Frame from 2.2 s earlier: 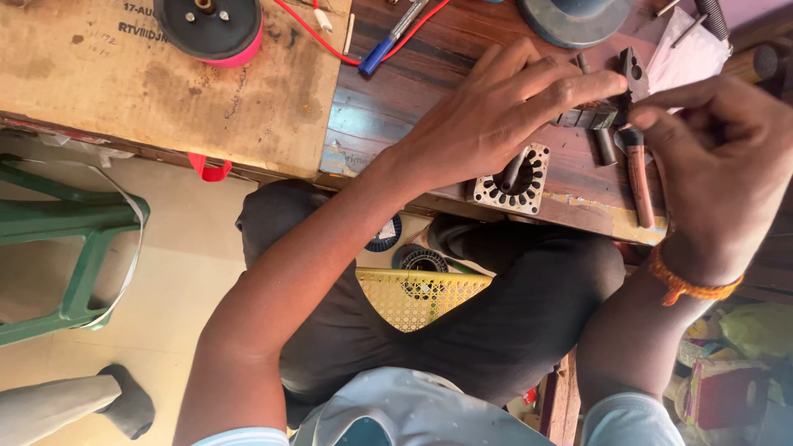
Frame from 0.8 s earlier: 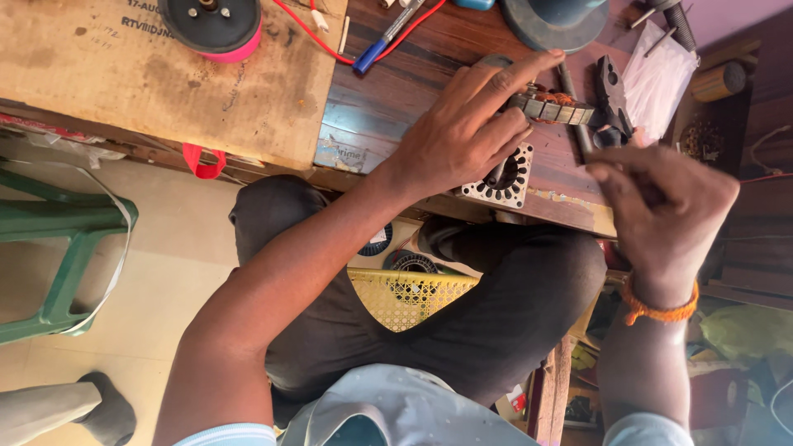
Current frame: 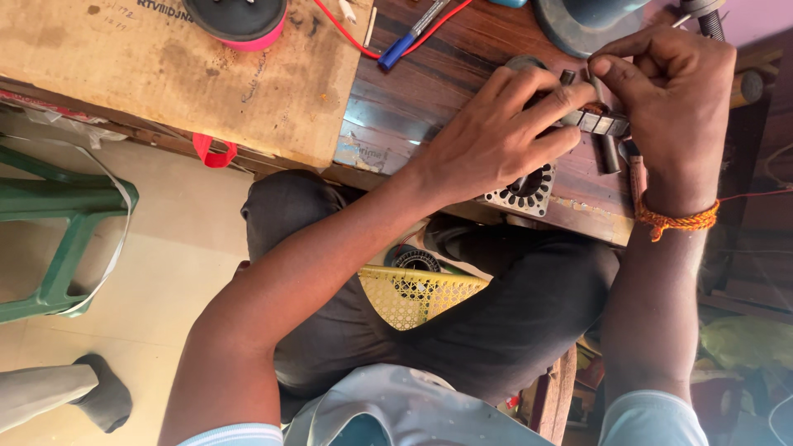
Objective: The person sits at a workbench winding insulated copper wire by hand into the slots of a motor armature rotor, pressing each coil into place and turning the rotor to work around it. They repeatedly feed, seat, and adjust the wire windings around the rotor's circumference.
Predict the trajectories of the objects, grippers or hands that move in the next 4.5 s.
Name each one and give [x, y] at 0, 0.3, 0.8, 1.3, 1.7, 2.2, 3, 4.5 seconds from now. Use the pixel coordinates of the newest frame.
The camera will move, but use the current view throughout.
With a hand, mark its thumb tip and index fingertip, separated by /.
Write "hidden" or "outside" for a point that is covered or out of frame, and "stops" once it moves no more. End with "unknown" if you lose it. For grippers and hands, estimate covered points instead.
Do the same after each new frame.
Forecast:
thin copper winding wire: [590, 62] [631, 65] [596, 149] [556, 163] [541, 177] [584, 193] [591, 69] [551, 179]
left hand: [546, 140]/[555, 131] [544, 133]/[571, 117] [519, 132]/[534, 121] [553, 136]/[565, 103] [540, 153]/[558, 146] [543, 136]/[528, 128] [548, 145]/[540, 132] [540, 140]/[578, 145]
right hand: [598, 62]/[603, 64] [637, 64]/[642, 66] [611, 153]/[615, 146] [565, 162]/[565, 158] [558, 185]/[556, 175] [589, 194]/[595, 184] [606, 70]/[613, 64] [552, 172]/[565, 180]

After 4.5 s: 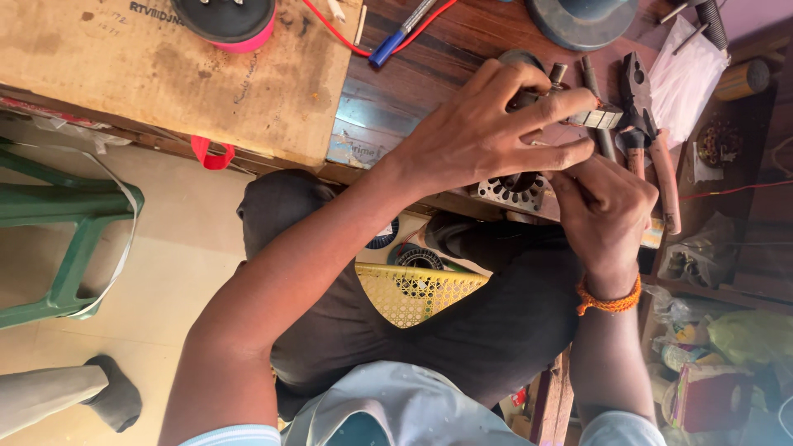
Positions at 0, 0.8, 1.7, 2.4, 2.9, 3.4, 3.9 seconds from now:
thin copper winding wire: [549, 173] [597, 105] [629, 59] [555, 156] [544, 197] [595, 161] [596, 73]
left hand: [536, 134]/[575, 138] [543, 128]/[528, 121] [522, 145]/[518, 139] [521, 159]/[561, 133] [540, 136]/[556, 133] [541, 130]/[537, 120] [540, 131]/[538, 118]
right hand: [551, 167]/[563, 174] [610, 108]/[619, 107] [638, 60]/[643, 61] [564, 163]/[571, 161] [551, 202]/[557, 193] [609, 156]/[613, 153] [611, 82]/[610, 71]

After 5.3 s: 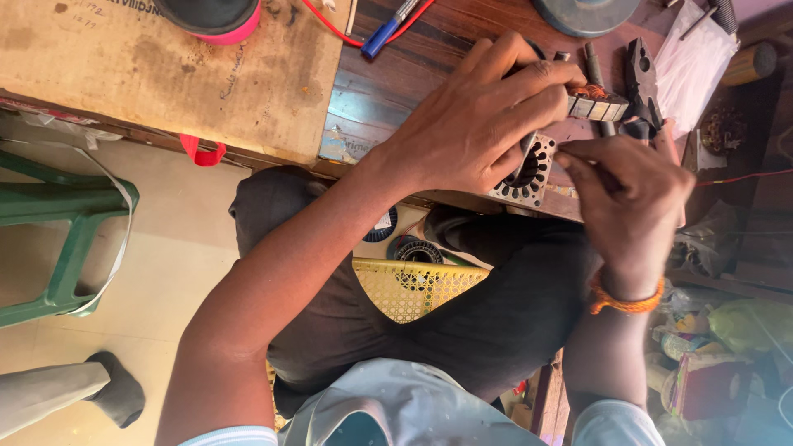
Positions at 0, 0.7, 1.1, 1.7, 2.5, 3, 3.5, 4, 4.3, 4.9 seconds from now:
thin copper winding wire: [556, 150] [539, 188] [611, 132] [601, 57] [652, 103] [566, 149] [567, 174] [608, 103] [605, 63] [602, 39]
left hand: [517, 137]/[559, 108] [542, 125]/[541, 118] [543, 120]/[529, 114] [552, 117]/[577, 98] [519, 144]/[529, 130] [522, 151]/[557, 128] [539, 125]/[537, 122] [540, 123]/[528, 114] [546, 114]/[532, 109] [551, 119]/[569, 98]
right hand: [568, 159]/[574, 154] [549, 196]/[558, 183] [626, 136]/[631, 129] [616, 57]/[620, 57] [657, 98]/[668, 89] [581, 160]/[585, 151] [573, 178]/[577, 166] [628, 113]/[629, 101] [617, 62]/[624, 57] [613, 36]/[619, 35]

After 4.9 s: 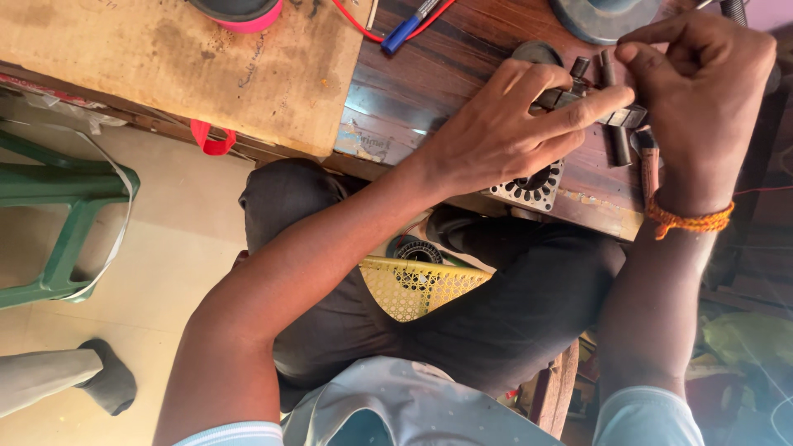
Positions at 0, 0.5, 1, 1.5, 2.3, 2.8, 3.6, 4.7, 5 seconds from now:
round slotted motor rotor with copper coils: [577, 104] [579, 102] [579, 102] [574, 102] [578, 103] [577, 101] [574, 106] [552, 113] [524, 115]
thin copper winding wire: [617, 47] [678, 109] [631, 146] [549, 172] [574, 178] [614, 81] [592, 84] [574, 57] [556, 47]
left hand: [563, 124]/[582, 104] [533, 153]/[537, 139] [536, 152]/[560, 133] [549, 143]/[571, 137] [555, 140]/[551, 130] [555, 129]/[549, 123] [588, 154]/[592, 80] [520, 129]/[579, 106] [473, 139]/[534, 111]
right hand: [628, 45]/[634, 44] [679, 111]/[693, 108] [639, 152]/[649, 141] [559, 173]/[568, 171] [576, 172]/[585, 164] [624, 81]/[632, 82] [606, 91]/[609, 73] [589, 59]/[618, 74] [570, 42]/[570, 62]

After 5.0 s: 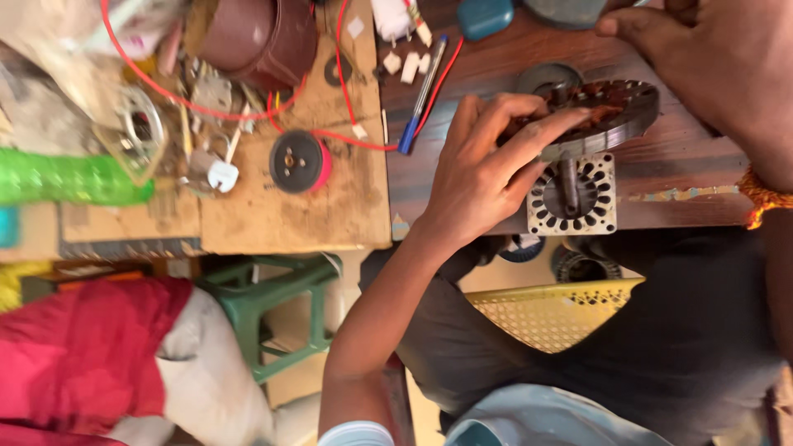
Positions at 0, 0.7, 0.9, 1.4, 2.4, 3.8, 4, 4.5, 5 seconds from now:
round slotted motor rotor with copper coils: [577, 118] [573, 120] [567, 120] [567, 121] [576, 111] [587, 100] [585, 103] [583, 110] [579, 114]
thin copper winding wire: [600, 21] [613, 159] [605, 162] [599, 165] [594, 171] [584, 52] [607, 41] [629, 134] [596, 172]
left hand: [538, 159]/[575, 117] [544, 170]/[562, 113] [549, 172]/[561, 111] [538, 169]/[555, 111] [558, 155]/[608, 147] [583, 140]/[588, 130] [567, 162]/[563, 157] [558, 182]/[559, 176] [553, 185]/[551, 173]
right hand: [612, 9]/[628, 23] [626, 163]/[622, 153] [624, 163]/[615, 150] [620, 167]/[610, 147] [637, 199]/[609, 170] [597, 43]/[610, 33] [621, 39]/[635, 20] [639, 137]/[642, 114] [627, 178]/[608, 169]

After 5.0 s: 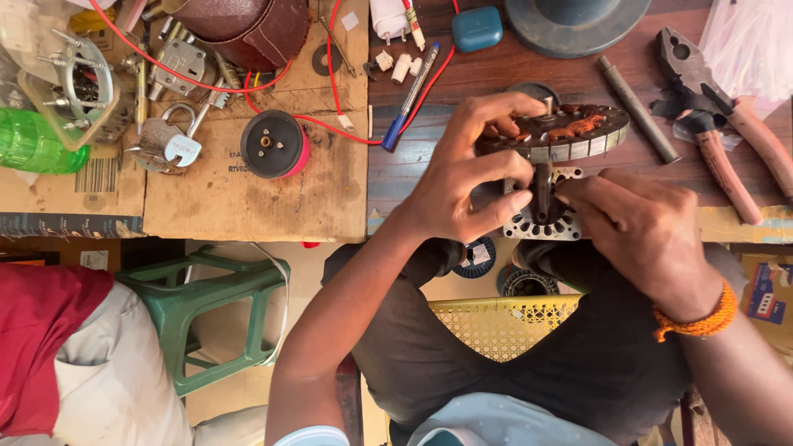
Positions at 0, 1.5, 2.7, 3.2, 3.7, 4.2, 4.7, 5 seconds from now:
round slotted motor rotor with copper coils: [551, 134] [555, 129] [560, 131] [560, 132] [561, 125] [566, 121] [577, 118] [577, 120]
thin copper winding wire: [555, 192] [559, 110] [621, 144] [580, 191] [575, 231] [634, 147] [588, 77] [586, 80]
left hand: [523, 196]/[523, 185] [562, 172]/[566, 153] [545, 191]/[537, 188] [558, 193]/[577, 181] [563, 162]/[580, 155] [567, 153]/[548, 154] [583, 156]/[580, 145] [595, 170]/[598, 138]
right hand: [581, 201]/[566, 190] [570, 112]/[573, 92] [637, 148]/[644, 134] [596, 200]/[589, 190] [586, 240]/[583, 224] [658, 150]/[657, 141] [609, 70]/[600, 61] [604, 76]/[599, 65]

